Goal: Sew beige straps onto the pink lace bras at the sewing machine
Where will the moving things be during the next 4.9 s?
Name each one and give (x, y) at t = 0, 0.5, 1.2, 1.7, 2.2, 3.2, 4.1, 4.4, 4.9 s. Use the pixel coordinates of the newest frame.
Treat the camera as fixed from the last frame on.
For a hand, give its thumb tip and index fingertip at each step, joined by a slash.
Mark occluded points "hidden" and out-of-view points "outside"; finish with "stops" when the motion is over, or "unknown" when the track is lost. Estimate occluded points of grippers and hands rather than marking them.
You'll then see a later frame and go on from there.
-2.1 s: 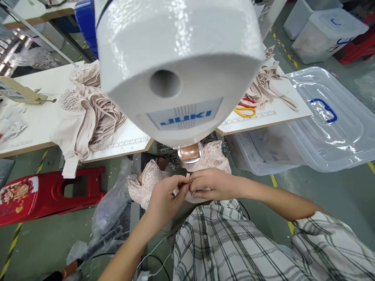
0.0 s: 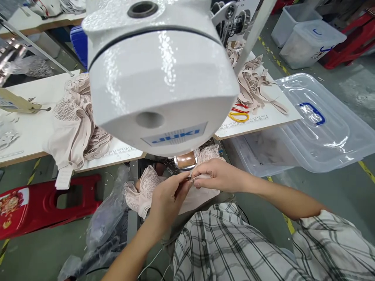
pink lace bra: (202, 183) (199, 183) (196, 179) (198, 176) hidden hidden (172, 201) (170, 205) (179, 191)
left hand: (188, 182)/(192, 178) (183, 170)/(184, 173) (176, 170)/(181, 161) (179, 169)/(186, 160) (181, 167)/(184, 157) (181, 172)/(183, 157) (136, 201)/(147, 200) (130, 201)/(138, 200) (149, 185)/(147, 186)
right hand: (195, 183)/(192, 185) (192, 165)/(193, 171) (190, 160)/(185, 159) (196, 161)/(190, 148) (190, 149)/(180, 144) (191, 147)/(181, 138) (146, 212)/(150, 204) (137, 186)/(143, 187) (162, 181)/(165, 181)

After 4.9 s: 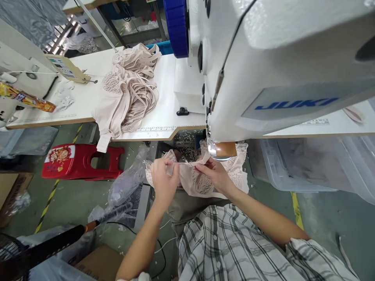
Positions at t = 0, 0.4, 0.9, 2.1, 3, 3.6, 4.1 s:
pink lace bra: (210, 178) (215, 176) (226, 175) (225, 175) (219, 175) (224, 177) (229, 180)
red and yellow scissors: hidden hidden (306, 120) (240, 182) (226, 181) (262, 164) (314, 106)
left hand: (180, 165)/(177, 165) (197, 168)/(197, 177) (204, 164)/(206, 172) (211, 165)/(214, 169) (203, 163)/(204, 169) (194, 160)/(196, 157) (209, 164)/(208, 167)
right hand: (195, 164)/(196, 165) (203, 174)/(200, 171) (206, 168)/(202, 169) (237, 190)/(233, 177) (223, 186)/(221, 174) (255, 163)/(252, 157) (242, 187)/(232, 173)

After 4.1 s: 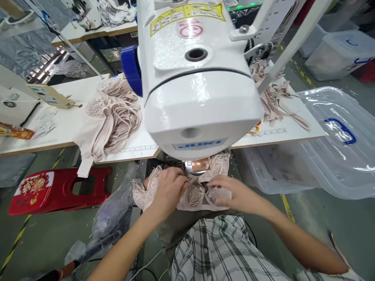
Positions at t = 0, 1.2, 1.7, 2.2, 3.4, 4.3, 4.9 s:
pink lace bra: (204, 194) hidden hidden (220, 173) (220, 166) (214, 182) (213, 183)
left hand: (185, 180)/(186, 183) (193, 170)/(196, 159) (193, 171)/(195, 160) (193, 169)/(194, 161) (201, 169)/(203, 165) (201, 192)/(203, 194) (201, 195)/(203, 197)

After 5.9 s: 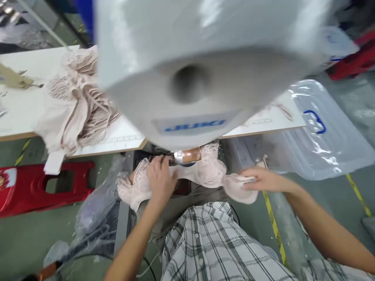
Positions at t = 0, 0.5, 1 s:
pink lace bra: (211, 172) (222, 186) (212, 190)
left hand: (187, 174)/(181, 165) (226, 187)/(208, 194) (204, 177)/(188, 190)
right hand: (236, 186)/(240, 187) (225, 93)/(227, 96) (223, 108)/(226, 114)

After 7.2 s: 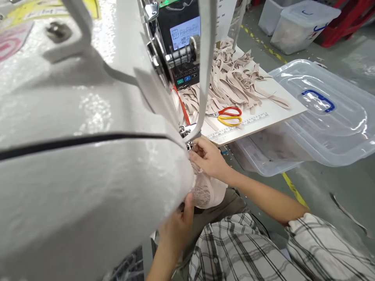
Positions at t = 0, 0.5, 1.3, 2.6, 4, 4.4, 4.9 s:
pink lace bra: (206, 190) (197, 193) (201, 195) (183, 221) (171, 213) (173, 215) (178, 210)
beige strap: hidden (195, 175) (197, 175) (89, 229) (175, 224) (171, 223) (181, 209)
left hand: (191, 193)/(179, 180) (168, 191)/(165, 175) (167, 194)/(166, 187) outside (168, 237)/(184, 206) (165, 221)/(177, 214) (171, 226)/(178, 221)
right hand: (186, 153)/(184, 149) (189, 174)/(192, 167) (189, 180)/(194, 168) (211, 208)/(215, 210) (172, 212)/(181, 206) (172, 224)/(183, 221) (191, 208)/(193, 205)

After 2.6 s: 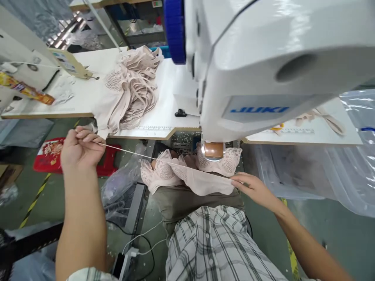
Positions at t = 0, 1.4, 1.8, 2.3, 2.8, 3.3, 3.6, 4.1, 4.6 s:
pink lace bra: (208, 176) (196, 168) (198, 170) (204, 167) (219, 166) (216, 166) (219, 165) (220, 163) (223, 164)
beige strap: (129, 151) (197, 177) (195, 175) (207, 168) (210, 170) (220, 174) (221, 175) (227, 172) (225, 174)
left hand: (77, 124)/(78, 129) (197, 180)/(207, 168) (194, 169)/(200, 172) (200, 174)/(202, 175) (210, 169)/(210, 164) (213, 177)/(215, 174) (215, 177)/(215, 175) (213, 174)/(215, 174) (219, 176)/(222, 177)
right hand: (230, 180)/(229, 185) (199, 167)/(202, 169) (198, 174)/(203, 178) (216, 170)/(216, 171) (214, 172)/(208, 172) (215, 175)/(215, 177) (217, 177)/(215, 180) (224, 172)/(221, 171) (223, 176)/(222, 173)

